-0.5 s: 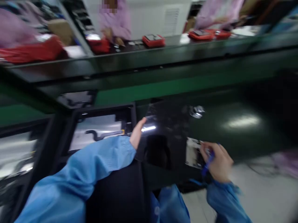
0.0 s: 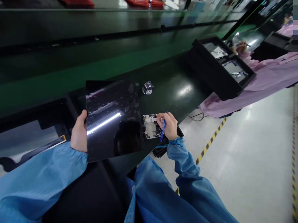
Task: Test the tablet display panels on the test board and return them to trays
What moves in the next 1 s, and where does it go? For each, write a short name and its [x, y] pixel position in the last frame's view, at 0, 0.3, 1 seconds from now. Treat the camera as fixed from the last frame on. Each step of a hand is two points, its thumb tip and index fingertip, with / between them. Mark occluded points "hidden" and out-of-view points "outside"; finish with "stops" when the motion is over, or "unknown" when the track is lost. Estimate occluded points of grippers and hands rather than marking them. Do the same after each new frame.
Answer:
blue pen: [163, 128] [163, 128] [143, 131]
left hand: [86, 111]/[96, 109] [87, 110]/[90, 109] [88, 111]/[103, 109]
right hand: [160, 117]/[159, 121] [159, 118]/[159, 122] [134, 122]/[149, 99]

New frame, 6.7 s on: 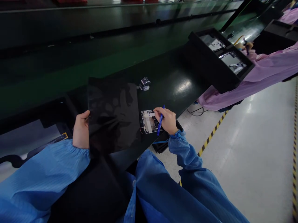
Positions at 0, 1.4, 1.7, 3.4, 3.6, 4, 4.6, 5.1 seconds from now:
tablet display panel: [114, 115] [24, 60] [44, 68] outside stops
tablet display panel: [30, 140] [30, 140] [30, 140] hidden [100, 119] [123, 124] [123, 124] [124, 122]
blue pen: [160, 121] [148, 92] [163, 116] [161, 141] [161, 143] [163, 140] [159, 138] [160, 137]
test circuit board: [151, 121] [156, 120] [156, 120] [155, 123] [156, 123] stops
left hand: [91, 110]/[99, 111] [3, 61]/outside [47, 75]/[52, 67] unknown
right hand: [156, 112]/[153, 112] [144, 85]/[143, 79] [157, 106]/[157, 101] [156, 135]/[154, 128] [154, 139]/[152, 130] [157, 133]/[155, 124] [156, 130]/[153, 123] [156, 130]/[153, 125]

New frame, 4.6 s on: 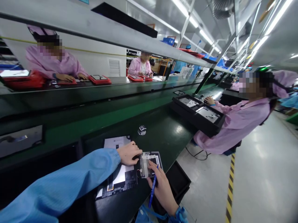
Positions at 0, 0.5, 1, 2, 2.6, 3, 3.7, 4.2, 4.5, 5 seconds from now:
tablet display panel: [117, 169] [119, 166] [118, 167] [114, 162] [112, 158] [112, 158] [117, 161] [119, 157] stops
blue pen: [153, 188] [154, 186] [210, 220] [145, 178] [132, 177] [134, 176] [144, 172] [153, 164] [152, 167] [153, 167]
left hand: [138, 160]/[137, 158] [112, 181]/[113, 150] [109, 181]/[112, 152] [112, 158]/[113, 151] [110, 156]/[112, 157] [110, 156]/[112, 157] [126, 166]/[128, 162] [135, 162]/[134, 161] stops
right hand: [150, 178]/[147, 169] [150, 177]/[146, 170] [192, 189]/[211, 174] [132, 163]/[130, 163] [115, 174]/[121, 179] [118, 170]/[125, 176] [132, 159]/[138, 162] [148, 156]/[146, 151] [147, 156]/[144, 152] [145, 156]/[144, 153]

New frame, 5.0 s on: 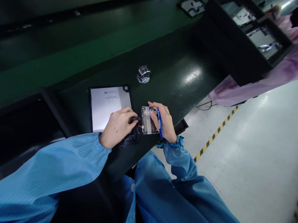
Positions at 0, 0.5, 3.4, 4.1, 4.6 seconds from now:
tablet display panel: [112, 114] [113, 115] [107, 119] [105, 115] [115, 120]
blue pen: [160, 124] [159, 124] [168, 126] [165, 124] [164, 138]
test circuit board: [152, 120] [151, 120] [155, 121] [153, 122] [152, 133]
left hand: [135, 119]/[138, 118] [136, 119]/[138, 119] [77, 111]/[79, 108] [83, 110]/[94, 108] [86, 110]/[106, 106]
right hand: [151, 111]/[149, 107] [150, 113]/[149, 108] [164, 113]/[160, 114] [163, 112]/[159, 112] [145, 124]/[159, 100]

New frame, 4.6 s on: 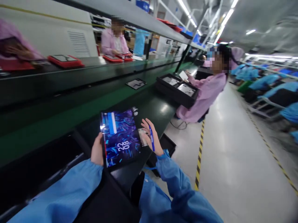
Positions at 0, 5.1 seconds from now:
left hand: [104, 133]/[113, 130] [99, 136]/[101, 137]
right hand: [140, 132]/[144, 119] [144, 126]/[142, 127]

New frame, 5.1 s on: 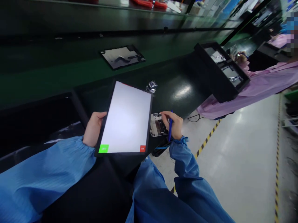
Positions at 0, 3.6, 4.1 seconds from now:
tablet display panel: [126, 118] outside hidden
blue pen: [170, 128] [158, 97] [157, 97]
test circuit board: [160, 125] [156, 118] [156, 118]
left hand: [106, 112]/[107, 115] outside [57, 147]/[48, 118]
right hand: [164, 115]/[160, 114] [155, 87]/[155, 79] [155, 87]/[155, 79]

